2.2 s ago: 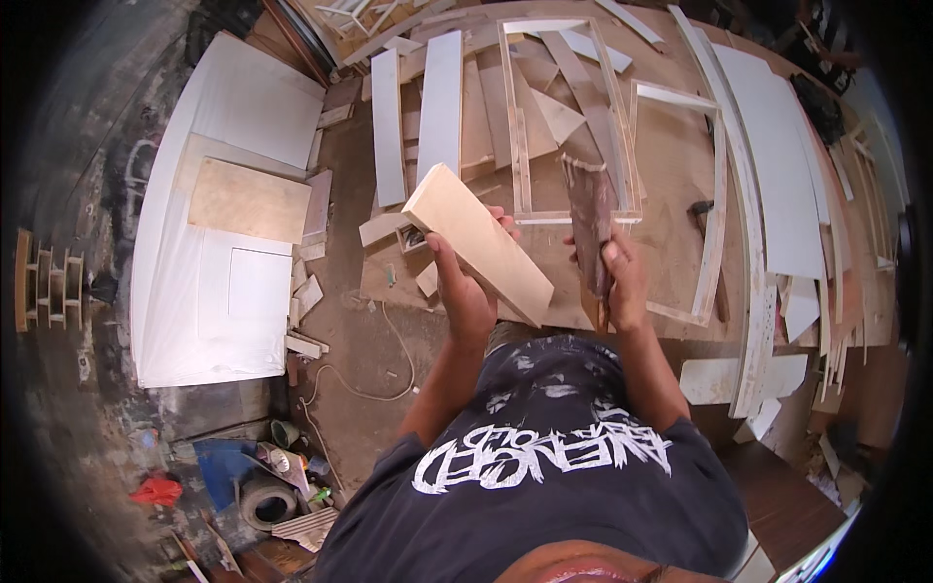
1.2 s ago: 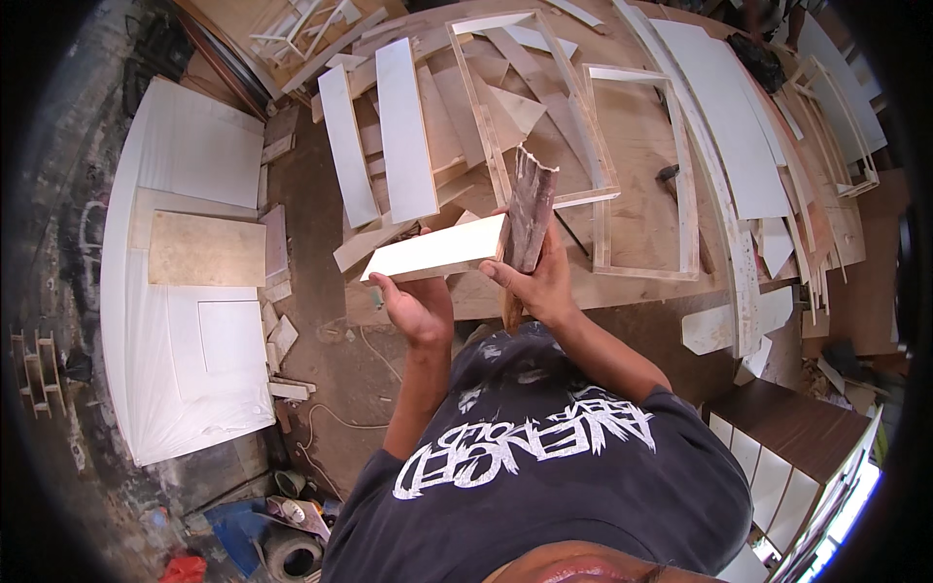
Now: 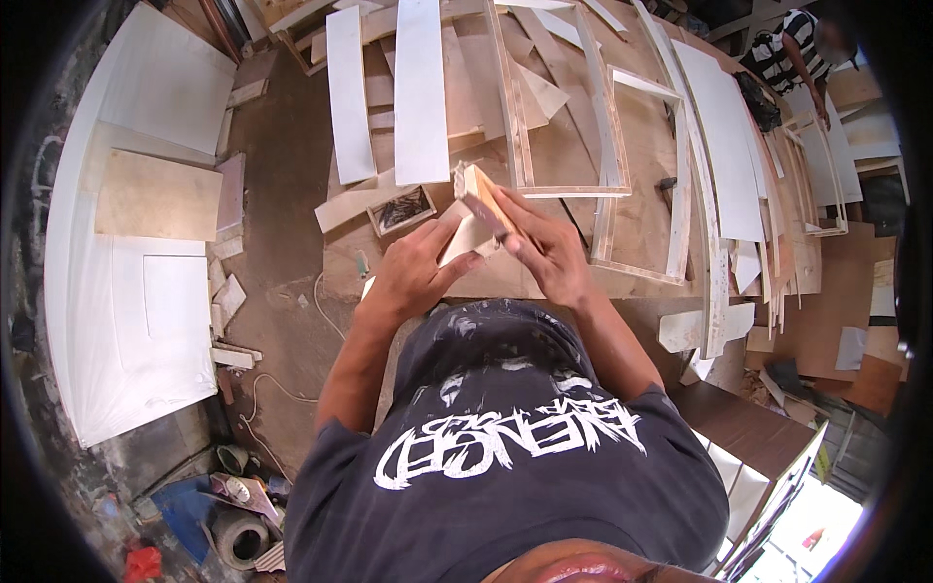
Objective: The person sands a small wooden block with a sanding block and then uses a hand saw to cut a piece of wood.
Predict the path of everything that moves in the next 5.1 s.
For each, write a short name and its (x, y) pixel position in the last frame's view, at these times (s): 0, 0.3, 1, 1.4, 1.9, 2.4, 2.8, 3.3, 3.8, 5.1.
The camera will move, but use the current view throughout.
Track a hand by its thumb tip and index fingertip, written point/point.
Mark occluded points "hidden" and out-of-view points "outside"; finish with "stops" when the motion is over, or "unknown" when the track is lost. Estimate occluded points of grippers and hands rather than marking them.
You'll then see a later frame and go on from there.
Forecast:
small wooden block with one white face: (464, 238) (453, 243) (427, 235) (450, 239) (419, 234) (389, 231) (398, 232) (385, 240) (382, 239) (461, 223)
wooden sanding block with dark sandpaper: (487, 207) (475, 214) (449, 211) (451, 193) (433, 198) (411, 205) (406, 184) (397, 202) (391, 208) (486, 182)
left hand: (476, 257)/(463, 222) (474, 260)/(457, 229) (452, 241)/(436, 220) (450, 245)/(440, 225) (436, 241)/(428, 220) (410, 234)/(406, 212) (397, 245)/(392, 213) (385, 252)/(383, 229) (389, 251)/(390, 213) (466, 234)/(460, 207)
right hand: (502, 246)/(495, 198) (496, 253)/(488, 207) (475, 242)/(461, 200) (469, 220)/(461, 186) (456, 233)/(448, 192) (432, 228)/(424, 183) (414, 214)/(416, 172) (404, 237)/(412, 191) (405, 253)/(406, 202) (501, 230)/(500, 177)

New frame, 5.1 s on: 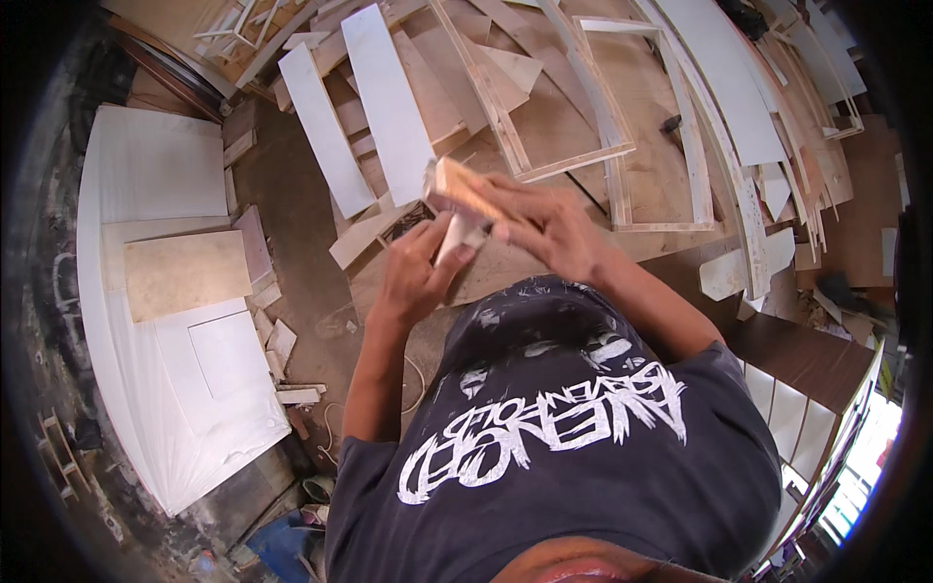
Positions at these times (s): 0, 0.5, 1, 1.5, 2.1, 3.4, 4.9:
small wooden block with one white face: (461, 236) (489, 215) (480, 201) (477, 202) (453, 219) (473, 216) (463, 223)
wooden sanding block with dark sandpaper: (466, 194) (497, 163) (493, 140) (489, 144) (474, 182) (479, 170) (471, 168)
left hand: (467, 247)/(456, 219) (492, 227)/(481, 202) (485, 210)/(472, 186) (483, 213)/(470, 187) (480, 220)/(471, 190) (477, 223)/(468, 196) (468, 231)/(460, 210)
right hand: (496, 240)/(481, 184) (522, 197)/(501, 146) (516, 181)/(498, 138) (513, 191)/(497, 145) (502, 213)/(486, 167) (496, 206)/(476, 151) (492, 203)/(477, 159)

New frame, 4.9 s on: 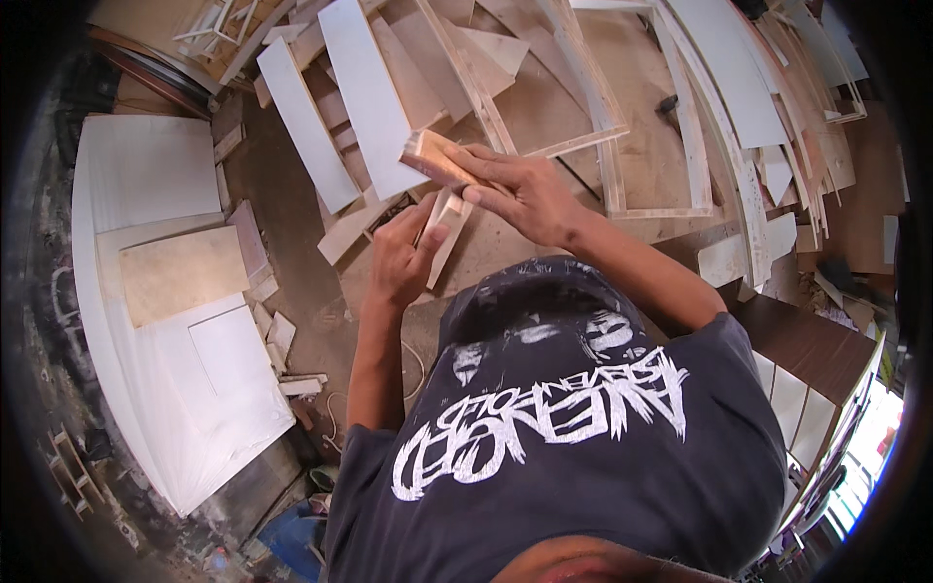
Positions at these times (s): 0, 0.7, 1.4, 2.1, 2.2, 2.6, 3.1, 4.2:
small wooden block with one white face: (443, 219) (466, 204) (503, 271) (514, 221) (505, 191) (514, 186) (518, 171) (544, 182)
wooden sanding block with dark sandpaper: (445, 163) (556, 156) (509, 188) (519, 140) (534, 148) (533, 152) (537, 134) (539, 127)
left hand: (447, 228)/(440, 204) (451, 235)/(462, 189) (439, 203)/(478, 176) (493, 185)/(516, 187) (523, 191)/(512, 172) (539, 196)/(514, 160) (540, 189)/(515, 158) (548, 194)/(524, 160)
right hand: (468, 200)/(452, 152) (555, 160)/(550, 121) (519, 226)/(523, 165) (545, 177)/(537, 124) (563, 191)/(545, 138) (576, 183)/(547, 142) (571, 161)/(544, 123) (572, 162)/(547, 132)

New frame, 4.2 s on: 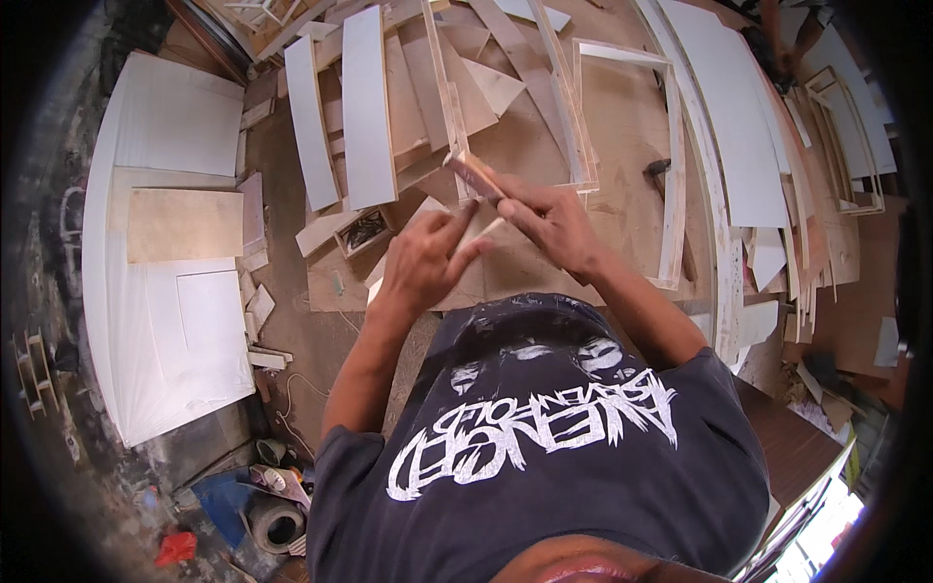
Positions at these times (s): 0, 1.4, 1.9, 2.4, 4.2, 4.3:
wooden sanding block with dark sandpaper: (480, 181) (481, 187) (487, 200) (480, 206) (486, 214) (487, 213)
left hand: (482, 245)/(469, 208) (483, 245)/(479, 219) (487, 247)/(478, 216) (479, 244)/(475, 224) (472, 254)/(467, 232) (473, 255)/(469, 234)
right hand: (503, 220)/(489, 186) (504, 213)/(489, 190) (511, 224)/(496, 197) (508, 228)/(494, 195) (501, 239)/(491, 210) (502, 239)/(493, 210)

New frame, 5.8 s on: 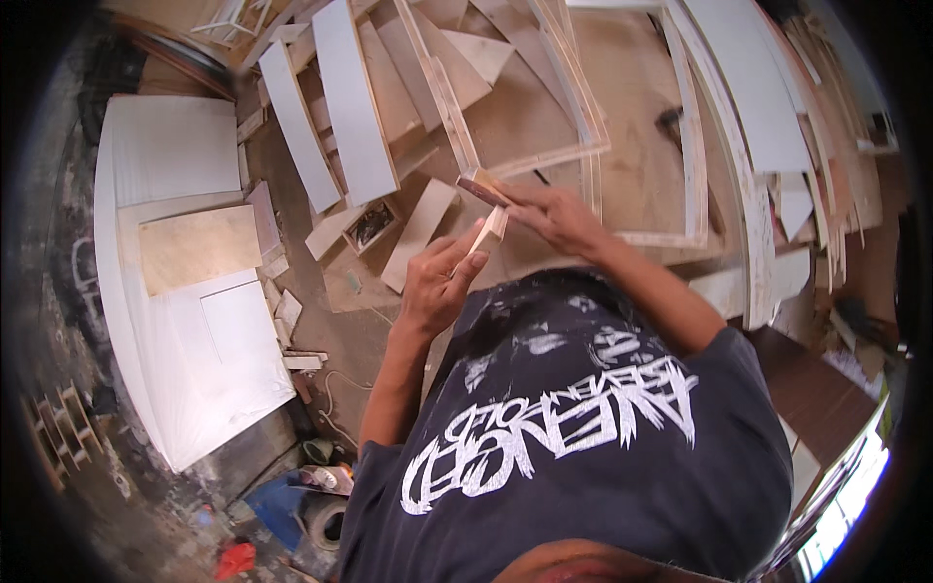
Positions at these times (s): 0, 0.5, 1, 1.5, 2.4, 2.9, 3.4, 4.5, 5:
small wooden block with one white face: (487, 238) (446, 292) (433, 346) (455, 376) (579, 316) (584, 311) (589, 295) (451, 279) (406, 264)
wooden sanding block with dark sandpaper: (490, 192) (567, 203) (613, 331) (541, 400) (607, 309) (601, 293) (602, 268) (466, 273) (416, 248)
left hand: (481, 250)/(477, 218) (425, 311)/(449, 274) (396, 361)/(448, 304) (473, 413)/(449, 328) (592, 328)/(582, 294) (592, 317)/(571, 287) (596, 302)/(568, 264) (474, 276)/(454, 249) (427, 270)/(425, 246)
right hand: (509, 214)/(499, 184) (568, 212)/(567, 174) (669, 332)/(622, 270) (571, 411)/(542, 340) (614, 337)/(599, 280) (615, 314)/(585, 261) (616, 285)/(588, 241) (498, 273)/(463, 235) (445, 257)/(426, 226)

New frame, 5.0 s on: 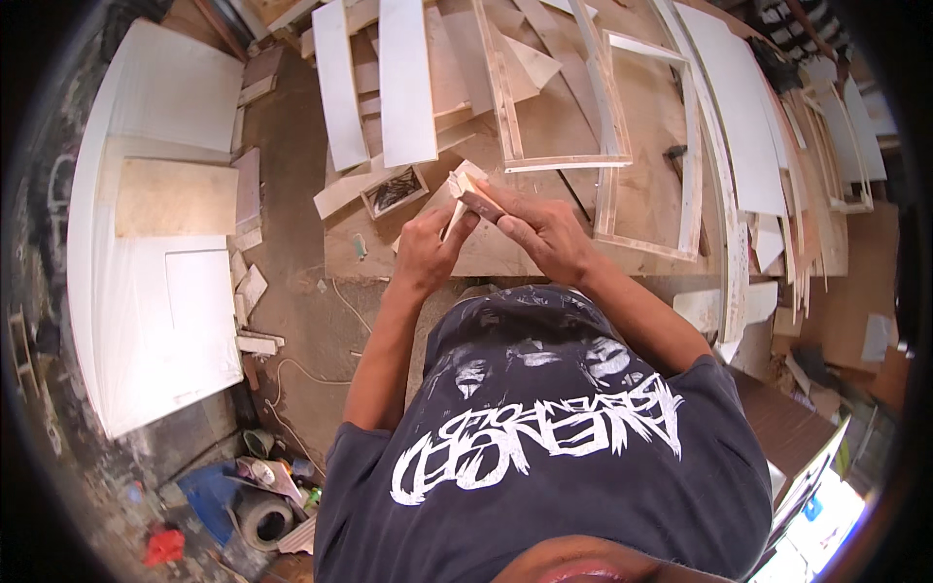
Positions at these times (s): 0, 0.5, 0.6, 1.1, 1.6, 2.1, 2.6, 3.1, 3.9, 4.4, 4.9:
small wooden block with one white face: (458, 216) (459, 221) (439, 220) (440, 226) (446, 215) (447, 217) (475, 213) (460, 214) (462, 218) (461, 209) (440, 228)
wooden sanding block with dark sandpaper: (480, 198) (519, 202) (519, 210) (553, 235) stops
small plain wooden block: (434, 206) (434, 206) (434, 206) (434, 206) (434, 206) (434, 206) (492, 207) (477, 204) (478, 208) (477, 198) (406, 270)
left hand: (484, 222)/(477, 205) (467, 235)/(464, 215) (448, 226)/(442, 211) (457, 233)/(432, 209) (492, 192)/(463, 166) (487, 197)/(461, 167) (489, 233)/(463, 191) (487, 232)/(453, 197) (491, 231)/(455, 196) (478, 226)/(446, 188) (477, 214)/(454, 195)
right hand: (505, 214)/(487, 185) (514, 213)/(515, 189) (515, 224)/(521, 197) (518, 234)/(519, 208) (552, 272)/(558, 243) (548, 266)/(555, 236) (515, 237)/(528, 198) (470, 237)/(478, 197) (478, 241)/(477, 202) (506, 216)/(519, 186) (542, 237)/(552, 225)

